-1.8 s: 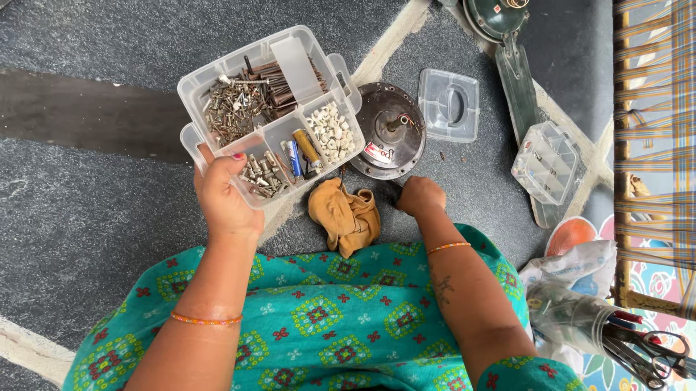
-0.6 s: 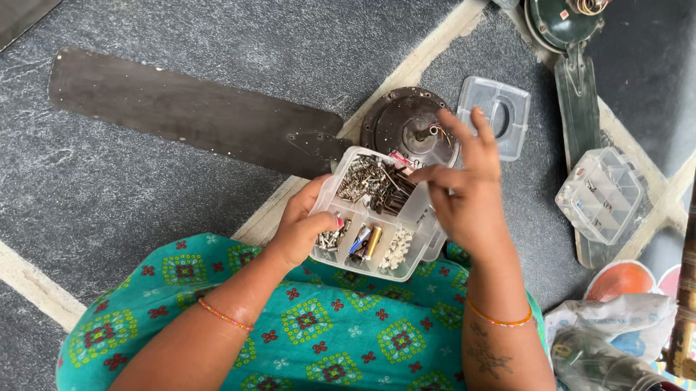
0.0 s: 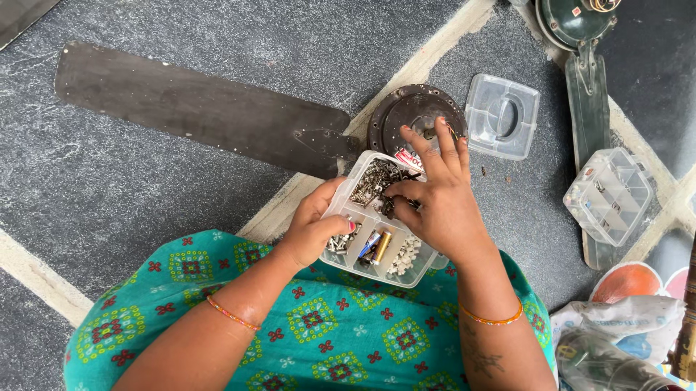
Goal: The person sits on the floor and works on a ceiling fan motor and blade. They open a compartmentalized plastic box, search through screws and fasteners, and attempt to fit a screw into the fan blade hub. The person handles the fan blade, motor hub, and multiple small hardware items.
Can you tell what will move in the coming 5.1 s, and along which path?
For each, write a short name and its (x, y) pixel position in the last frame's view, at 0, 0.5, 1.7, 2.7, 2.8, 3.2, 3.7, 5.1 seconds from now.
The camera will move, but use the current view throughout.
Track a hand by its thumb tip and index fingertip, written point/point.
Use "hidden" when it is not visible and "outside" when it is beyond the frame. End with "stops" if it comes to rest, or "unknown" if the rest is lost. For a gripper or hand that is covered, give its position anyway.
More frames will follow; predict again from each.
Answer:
clear compartment tray with nails, batteries and white clips: (383, 218) (383, 217) (287, 129) (360, 166) (363, 170) (364, 176) (277, 135) (268, 153)
clear lidded compartment box of screws: (609, 195) (609, 195) (609, 195) (609, 195) (609, 195) (609, 195) (609, 195) (362, 124)
small dark screw: hidden hidden hidden (486, 153) (490, 154) (517, 154) hidden hidden
left hand: (345, 224)/(358, 184) (345, 224)/(358, 183) (249, 169)/(244, 131) (300, 190)/(307, 145) (302, 194)/(310, 145) (304, 193)/(309, 147) (247, 164)/(246, 130) (216, 147)/(216, 150)
right hand: (398, 211)/(391, 199) (382, 205)/(388, 199) (454, 205)/(470, 218) (500, 148)/(490, 125) (504, 147)/(495, 126) (530, 137)/(526, 122) (564, 143)/(560, 142) (380, 205)/(377, 200)

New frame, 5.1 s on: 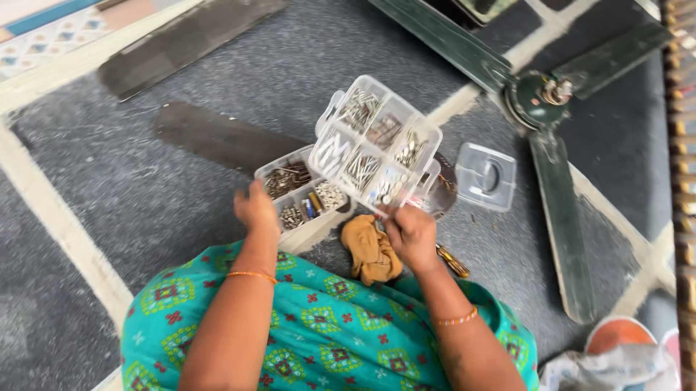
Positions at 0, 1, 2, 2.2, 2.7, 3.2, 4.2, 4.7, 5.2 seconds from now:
clear lidded compartment box of screws: (375, 147) (353, 153) (374, 173) (373, 172) (379, 176) (380, 177) (382, 217) (390, 214) (393, 209)
left hand: (258, 172)/(255, 177) (318, 175)/(330, 170) (336, 193)/(347, 188) (334, 192)/(345, 190) (335, 193)/(346, 192) (335, 194)/(346, 194) (366, 226)/(369, 221) (360, 219)/(365, 214) (353, 211)/(363, 208)
right hand: (386, 219)/(383, 214) (413, 204)/(411, 194) (356, 223)/(365, 211) (365, 210)/(374, 204) (360, 226)/(374, 224) (366, 213)/(373, 208) (381, 209)/(382, 203) (416, 202)/(414, 195) (455, 186)/(446, 175)

